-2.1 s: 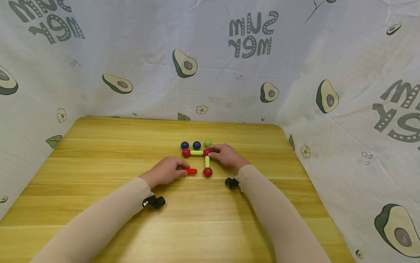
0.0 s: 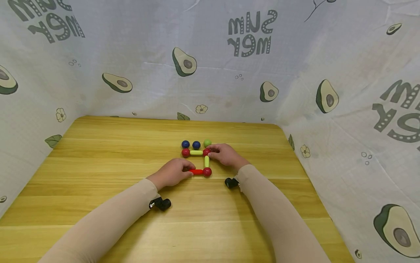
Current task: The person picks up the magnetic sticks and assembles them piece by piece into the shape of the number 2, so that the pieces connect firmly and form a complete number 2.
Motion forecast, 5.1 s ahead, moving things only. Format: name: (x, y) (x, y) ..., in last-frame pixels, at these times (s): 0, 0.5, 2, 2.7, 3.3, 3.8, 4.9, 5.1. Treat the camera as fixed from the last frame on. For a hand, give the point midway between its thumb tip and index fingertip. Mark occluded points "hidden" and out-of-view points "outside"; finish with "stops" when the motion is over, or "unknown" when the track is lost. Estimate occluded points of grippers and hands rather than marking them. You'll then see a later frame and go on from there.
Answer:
blue magnetic ball: (186, 145) (186, 145) (180, 146) (170, 153) (175, 165) (178, 169) (185, 170) (185, 170)
left hand: (201, 173) (194, 168) (189, 147) (180, 153) (184, 166) (187, 169) (195, 171) (195, 171)
right hand: (213, 153) (213, 153) (214, 152) (218, 154) (212, 171) stops

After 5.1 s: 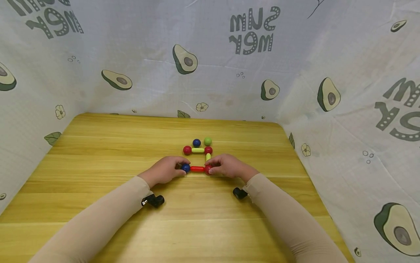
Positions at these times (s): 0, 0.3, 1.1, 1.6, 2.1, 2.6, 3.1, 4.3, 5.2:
red magnetic stick: (147, 183) (147, 183) (147, 183) (147, 183) (147, 183) (147, 181) (153, 175) (176, 176) (181, 176)
left hand: (196, 169) (196, 170) (194, 166) (168, 168) (156, 179) (157, 182) (162, 177) (184, 176) (189, 176)

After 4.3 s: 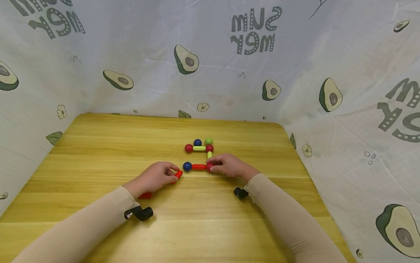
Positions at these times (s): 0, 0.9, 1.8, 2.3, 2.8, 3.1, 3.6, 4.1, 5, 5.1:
red magnetic stick: (177, 176) (182, 176) (184, 177) (185, 177) (186, 177) (185, 177) (187, 178) (189, 178) stops
left hand: (185, 176) (190, 176) (192, 177) (193, 178) (193, 178) (193, 178) (194, 178) (195, 179) (190, 161) (190, 155)

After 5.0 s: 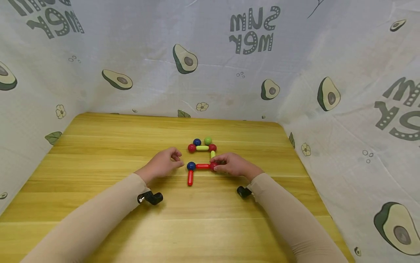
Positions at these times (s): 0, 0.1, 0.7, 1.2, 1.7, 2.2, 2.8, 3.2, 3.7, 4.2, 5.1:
blue magnetic ball: (197, 142) (197, 142) (197, 142) (198, 142) (197, 140) (186, 139) (171, 157) (168, 164) (167, 168) (168, 170) (179, 185)
left hand: (190, 160) (189, 154) (202, 138) (208, 141) (206, 139) (196, 139) (181, 157) (178, 163) (177, 169) (178, 172) (188, 186)
right hand: (219, 167) (219, 167) (219, 168) (219, 168) (219, 168) (220, 167) (207, 163) (200, 165) stops

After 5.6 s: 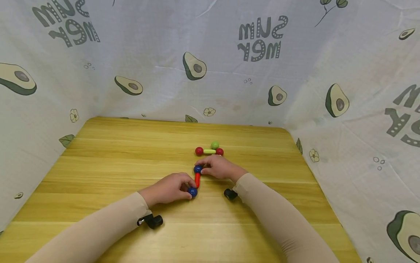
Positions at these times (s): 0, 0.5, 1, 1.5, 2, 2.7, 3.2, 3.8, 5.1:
red magnetic stick: (151, 199) (151, 199) (151, 199) (151, 199) (151, 199) (151, 199) (151, 199) (151, 199) (169, 186)
left hand: (201, 195) (203, 195) (203, 195) (204, 195) (203, 195) (202, 196) (201, 194) (169, 193) (176, 190)
right hand: (205, 170) (204, 170) (204, 170) (217, 166) (223, 172) stops

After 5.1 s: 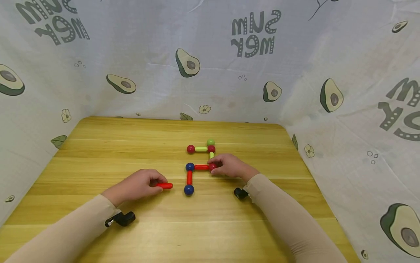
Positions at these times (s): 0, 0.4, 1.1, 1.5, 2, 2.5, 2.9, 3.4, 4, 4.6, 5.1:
red magnetic stick: (164, 186) (182, 182) (199, 186) stops
green magnetic ball: (211, 143) (211, 143) (211, 143) (211, 143) (211, 143) (211, 143) (211, 143) (211, 143) (211, 143) (214, 143) (223, 149)
left hand: (171, 189) (189, 186) (207, 189) stops

